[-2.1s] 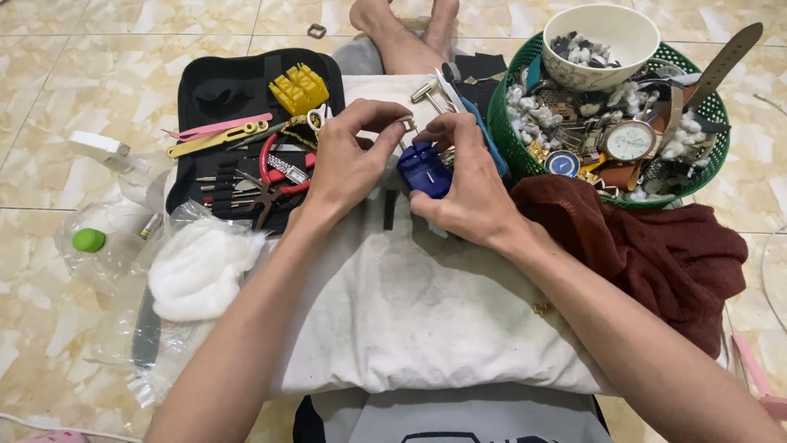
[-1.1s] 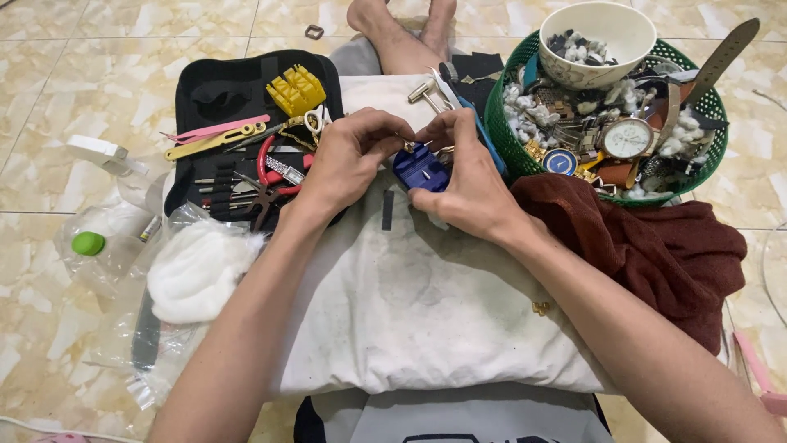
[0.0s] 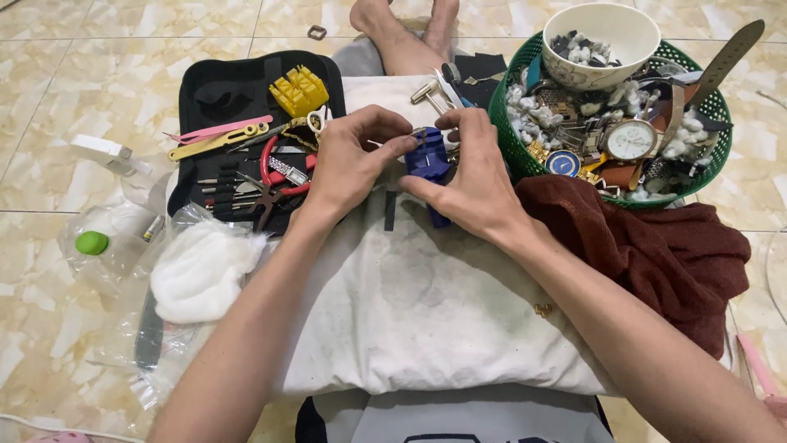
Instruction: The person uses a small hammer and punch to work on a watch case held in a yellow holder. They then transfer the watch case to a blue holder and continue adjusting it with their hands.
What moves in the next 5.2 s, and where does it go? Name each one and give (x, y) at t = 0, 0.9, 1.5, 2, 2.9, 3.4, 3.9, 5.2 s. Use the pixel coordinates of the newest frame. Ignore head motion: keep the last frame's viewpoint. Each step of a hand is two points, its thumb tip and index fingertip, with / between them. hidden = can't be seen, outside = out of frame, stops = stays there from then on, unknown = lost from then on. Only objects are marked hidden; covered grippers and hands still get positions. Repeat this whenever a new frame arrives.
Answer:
blue plastic holder with screw handle: (429, 160) (428, 159) (428, 158) (422, 150) (412, 152) stops
small square gold watch case: (413, 135) (420, 145) (418, 147) (410, 144) (400, 144) stops
left hand: (413, 142)/(410, 127) (411, 151)/(416, 137) (415, 153)/(410, 141) (417, 151)/(401, 141) (409, 158)/(401, 133) (413, 164)/(400, 134) (413, 169)/(398, 143) (414, 170)/(401, 134)
right hand: (411, 179)/(443, 124) (421, 176)/(436, 129) (422, 175)/(445, 136) (432, 177)/(441, 158) (446, 164)/(433, 148) stops

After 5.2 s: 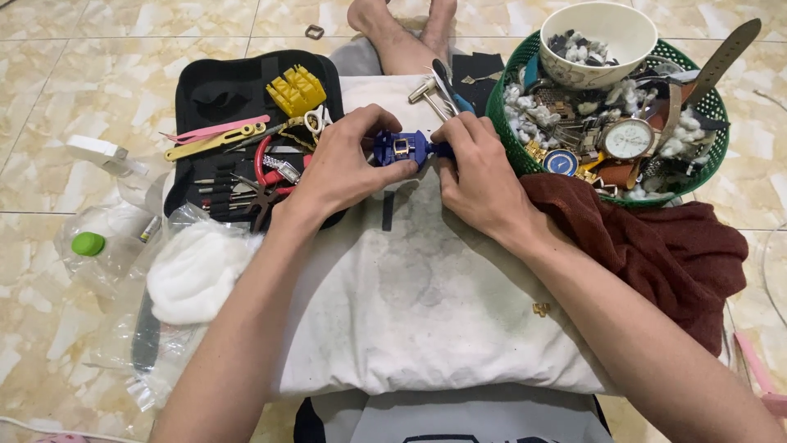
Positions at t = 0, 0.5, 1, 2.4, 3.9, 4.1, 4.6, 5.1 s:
small square gold watch case: (401, 146) (401, 147) (406, 144) (422, 131) (419, 141) (419, 142) (407, 139) (399, 144)
left hand: (412, 169)/(398, 134) (406, 161)/(402, 137) (404, 162)/(404, 131) (406, 162)/(412, 126) (416, 165)/(416, 133) (412, 158)/(421, 138) (412, 155)/(405, 117) (405, 154)/(405, 131)
right hand: (445, 162)/(433, 143) (445, 162)/(431, 142) (436, 156)/(426, 123) (437, 130)/(426, 142) (428, 140)/(421, 151) (429, 139)/(423, 151) (436, 149)/(427, 137) (437, 157)/(425, 139)

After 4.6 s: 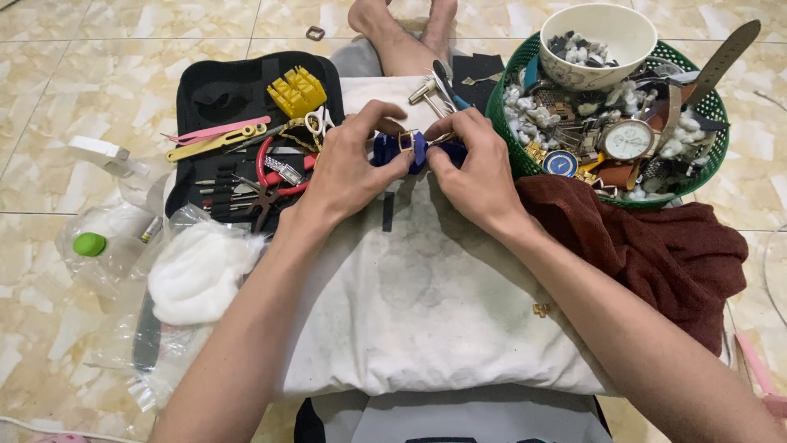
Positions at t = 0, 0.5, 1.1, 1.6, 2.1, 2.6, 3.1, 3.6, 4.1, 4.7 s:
left hand: (412, 156)/(405, 119) (405, 155)/(406, 132) (410, 157)/(402, 136) stops
right hand: (436, 150)/(428, 138) (437, 158)/(425, 140) (437, 161)/(430, 142) (437, 164)/(434, 145) (447, 160)/(436, 141) (450, 161)/(437, 143) (449, 158)/(433, 145) (443, 157)/(432, 145) (441, 162)/(437, 141) (447, 153)/(438, 139)

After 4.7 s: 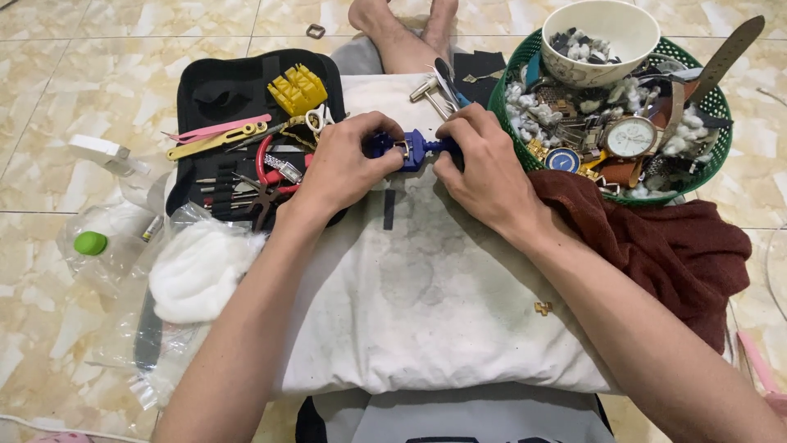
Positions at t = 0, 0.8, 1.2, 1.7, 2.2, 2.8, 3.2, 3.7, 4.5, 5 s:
left hand: (402, 153)/(402, 137) (394, 148)/(401, 133) (396, 152)/(401, 132) (397, 150)/(402, 132) (398, 152)/(398, 133) (398, 154)/(394, 138) (397, 155)/(397, 138) (410, 181)/(397, 121) (401, 178)/(399, 124) (403, 179)/(397, 124)
right hand: (449, 151)/(440, 136) (441, 156)/(440, 138) (438, 147)/(433, 134) (435, 150)/(430, 135) (436, 154)/(438, 133) (432, 158)/(435, 134) (439, 134)/(437, 138) (433, 159)/(437, 141) (429, 157)/(433, 145) (428, 154)/(430, 144)

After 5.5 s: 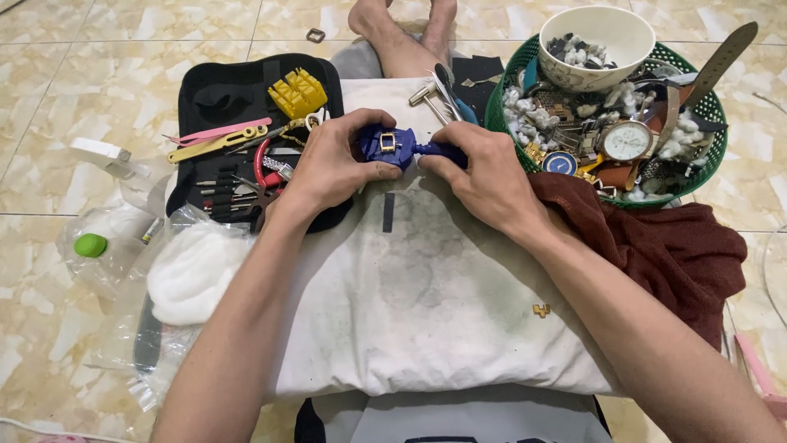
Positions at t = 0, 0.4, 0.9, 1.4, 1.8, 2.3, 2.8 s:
small square gold watch case: (387, 141) (387, 142) (387, 144) (386, 148) (386, 146) (390, 153) (383, 159)
left hand: (399, 179)/(394, 125) (399, 179)/(393, 124) (404, 180)/(399, 123) (402, 183)/(397, 130) (410, 170)/(387, 128) (413, 158)/(377, 125) (411, 155)/(385, 137)
right hand: (426, 158)/(431, 143) (425, 156)/(430, 143) (424, 152)/(431, 136) (424, 153)/(428, 142) (429, 141)/(439, 101) (446, 145)/(443, 138) (458, 168)/(448, 161)

